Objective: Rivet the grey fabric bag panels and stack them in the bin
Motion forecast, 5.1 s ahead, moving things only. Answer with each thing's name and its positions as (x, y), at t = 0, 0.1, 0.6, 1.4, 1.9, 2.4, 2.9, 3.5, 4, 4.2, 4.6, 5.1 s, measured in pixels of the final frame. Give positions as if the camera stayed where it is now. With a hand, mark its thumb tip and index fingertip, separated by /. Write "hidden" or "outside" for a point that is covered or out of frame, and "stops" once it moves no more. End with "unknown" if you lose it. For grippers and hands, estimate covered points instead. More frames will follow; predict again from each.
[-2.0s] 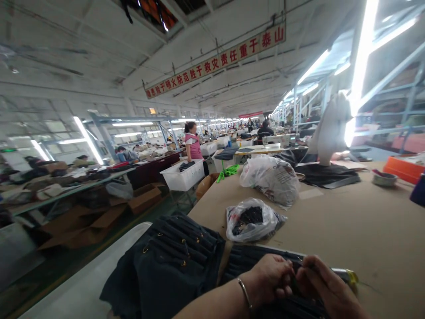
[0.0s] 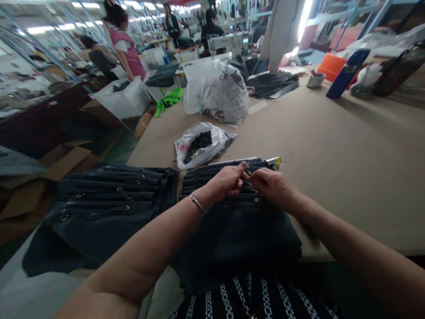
mallet with yellow and black head: (289, 195) (289, 195) (289, 195) (289, 195) (289, 195) (289, 195) (289, 195) (288, 180) (267, 174) (268, 172) (273, 172) (266, 189)
left hand: (248, 164)/(247, 180) (244, 157)/(248, 178) (247, 163)/(252, 187) (251, 197)/(247, 201) (249, 197)/(246, 201) (216, 160)/(213, 165) (201, 118)/(204, 127) (252, 176)/(240, 160) (243, 176)/(237, 164) stops
right hand: (252, 182)/(251, 182) (245, 183)/(241, 179) (243, 195)/(239, 193) (260, 198)/(258, 200) (260, 198)/(257, 200) (257, 199)/(259, 202) (272, 193)/(269, 191) (300, 199)/(294, 187) (281, 190)/(275, 184) (281, 190)/(276, 181) (286, 193)/(281, 181) (288, 208)/(281, 196)

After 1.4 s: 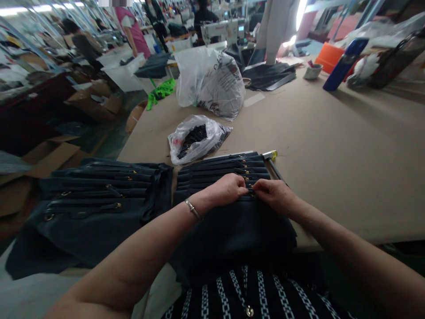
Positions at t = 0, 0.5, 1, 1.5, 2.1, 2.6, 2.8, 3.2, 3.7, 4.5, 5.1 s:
mallet with yellow and black head: (281, 181) (281, 181) (281, 181) (281, 181) (285, 174) (264, 168) (264, 165) (269, 165) (263, 183) (272, 195) (286, 213)
left hand: (248, 192)/(243, 195) (246, 191)/(242, 196) (212, 154)/(208, 159) (195, 109)/(198, 119) (248, 170)/(236, 154) (239, 170)/(233, 158) (238, 172)/(233, 157) (238, 172)/(233, 158) (237, 171)/(233, 159) (238, 172)/(233, 159) (254, 216)/(252, 190)
right hand: (257, 192)/(254, 194) (257, 193)/(254, 194) (254, 194)/(256, 196) (269, 187)/(266, 185) (296, 193)/(291, 180) (277, 184)/(272, 178) (277, 184)/(272, 175) (282, 187)/(278, 174) (284, 202)/(278, 190) (294, 219)/(287, 210) (307, 238)/(298, 225)

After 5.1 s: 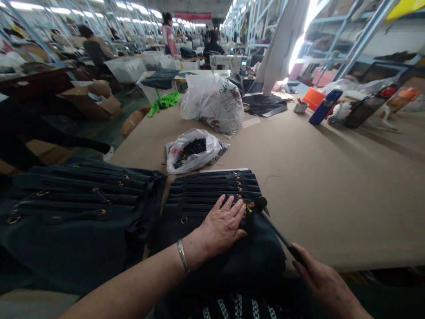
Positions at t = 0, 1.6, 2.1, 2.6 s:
stack of dark grey fabric bag panels: (216, 230) (213, 235) (164, 236) outside
mallet with yellow and black head: (278, 233) (271, 181) hidden hidden
left hand: (247, 234)/(247, 207) (182, 301)/(189, 308) unknown
right hand: (297, 261)/(288, 246) (236, 196)/(235, 171) unknown

